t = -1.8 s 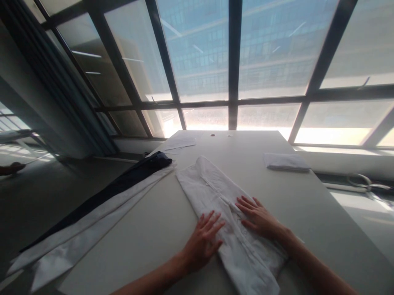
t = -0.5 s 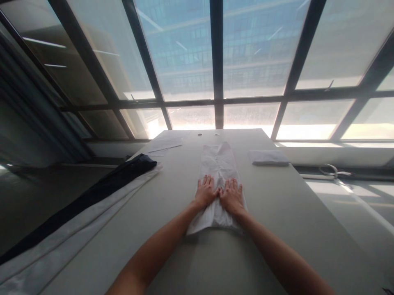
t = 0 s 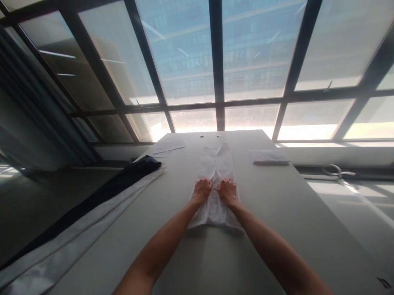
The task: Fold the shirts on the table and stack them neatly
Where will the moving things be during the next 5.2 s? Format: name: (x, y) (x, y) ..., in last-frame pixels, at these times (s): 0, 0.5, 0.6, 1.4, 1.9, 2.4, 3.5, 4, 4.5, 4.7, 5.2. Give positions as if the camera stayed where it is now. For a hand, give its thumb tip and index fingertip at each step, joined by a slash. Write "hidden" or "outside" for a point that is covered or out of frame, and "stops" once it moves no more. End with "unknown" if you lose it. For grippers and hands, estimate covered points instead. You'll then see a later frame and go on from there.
white long-sleeved shirt: (216, 184) (213, 187) (213, 187) (212, 182) (208, 190) (210, 191) (209, 191) (209, 189) (201, 187) (201, 186) (210, 189)
left hand: (210, 182)/(209, 183) (175, 179)/(177, 181) (174, 179)/(175, 179) (195, 181)/(196, 174) (189, 191)/(191, 183) (189, 192)/(191, 184) (189, 192)/(191, 183) (178, 179)/(177, 173) (91, 174)/(87, 170) (136, 181)/(139, 172) (186, 199)/(188, 191)
right hand: (221, 183)/(221, 182) (254, 181)/(252, 186) (256, 183)/(255, 187) (231, 184)/(232, 176) (224, 188)/(227, 180) (234, 161)/(237, 155) (218, 183)/(219, 177) (183, 191)/(179, 184) (193, 190)/(194, 186) (193, 193)/(197, 184) (279, 174)/(279, 166)

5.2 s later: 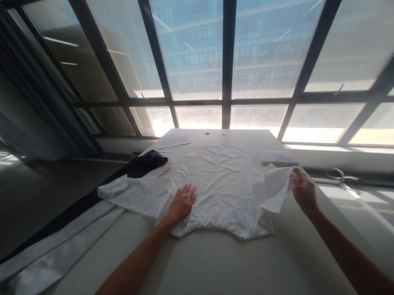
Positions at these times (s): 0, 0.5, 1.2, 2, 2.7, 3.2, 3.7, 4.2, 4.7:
left hand: (194, 196)/(196, 188) (194, 195)/(197, 190) (199, 216)/(202, 202) (215, 224)/(223, 210) (206, 213)/(212, 214) stops
right hand: (293, 176)/(292, 167) (322, 189)/(329, 183) (234, 221)/(230, 201) (223, 219)/(223, 203) (232, 229)/(224, 210) (232, 226)/(225, 210) stops

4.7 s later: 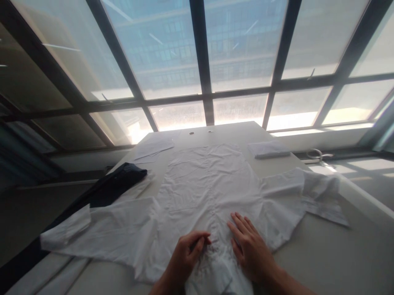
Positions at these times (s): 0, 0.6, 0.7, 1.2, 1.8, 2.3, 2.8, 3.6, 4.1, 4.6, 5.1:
left hand: (205, 237)/(211, 236) (209, 238)/(213, 237) (210, 237)/(214, 236) (211, 234)/(216, 232) (213, 237)/(220, 220) (217, 236)/(216, 213) (215, 235)/(216, 214) (216, 237)/(217, 215) (217, 224)/(216, 207) stops
right hand: (236, 240)/(226, 223) (236, 240)/(227, 222) (237, 240)/(228, 222) (236, 239)/(227, 222) (226, 220)/(219, 212) (214, 224)/(210, 207) (216, 220)/(214, 203) (218, 219)/(215, 203) (216, 220)/(213, 203) (243, 189)/(245, 177) (218, 211)/(217, 196)

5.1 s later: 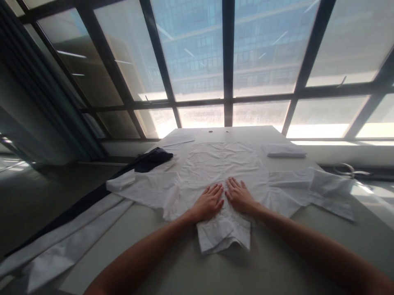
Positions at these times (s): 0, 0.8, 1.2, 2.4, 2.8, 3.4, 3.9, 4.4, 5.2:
left hand: (225, 201)/(225, 188) (222, 199)/(224, 187) (222, 199)/(224, 187) (221, 199)/(222, 186) (221, 199)/(222, 186) (222, 203)/(222, 189) (216, 177)/(216, 170) (212, 169)/(209, 164) (199, 166)/(195, 162)
right hand: (227, 191)/(227, 180) (228, 192)/(228, 182) (227, 189)/(228, 177) (242, 162)/(244, 156) (243, 160)/(245, 154) (229, 175)/(230, 167) stops

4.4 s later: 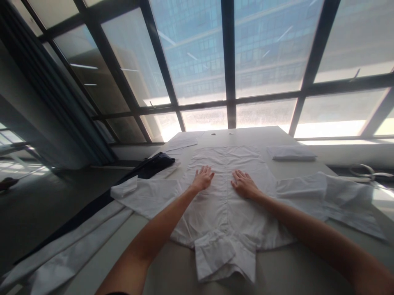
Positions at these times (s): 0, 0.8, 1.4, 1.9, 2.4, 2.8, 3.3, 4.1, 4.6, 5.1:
white long-sleeved shirt: (227, 192) (227, 191) (226, 193) (228, 192) (226, 194) (228, 195) (227, 193) (228, 199) (228, 212) (227, 214)
left hand: (214, 174)/(211, 169) (201, 170)/(197, 167) (223, 176)/(225, 169) (223, 177)/(224, 169) (203, 161)/(202, 156) (225, 167)/(227, 161) (222, 161)/(225, 156) (226, 172)/(226, 164) (225, 167)/(227, 162) (226, 169)/(227, 162)

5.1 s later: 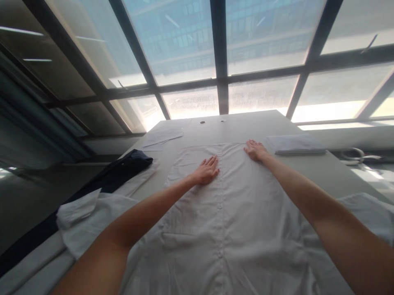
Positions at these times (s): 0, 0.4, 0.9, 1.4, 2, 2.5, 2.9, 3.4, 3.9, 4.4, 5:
white long-sleeved shirt: (222, 225) (222, 223) (223, 225) (222, 225) (224, 222) (224, 224) (223, 226) (222, 231) (223, 200) (223, 188) (226, 188)
left hand: (220, 169)/(220, 159) (216, 152)/(217, 146) (216, 153)/(217, 146) (216, 152)/(217, 146) (214, 153)/(213, 147) (193, 151)/(192, 146) (203, 235)/(211, 209) (190, 249)/(196, 224) (205, 210)/(203, 191) (211, 183)/(209, 173) (199, 182)/(197, 174)
right hand: (245, 147)/(248, 141) (246, 147)/(248, 141) (219, 161)/(221, 153) (229, 149)/(230, 143) (222, 159)/(223, 152) (224, 159)/(224, 152) (232, 219)/(227, 195) (251, 265)/(242, 232) (246, 217)/(240, 196) (245, 181)/(247, 169) (266, 175)/(267, 166)

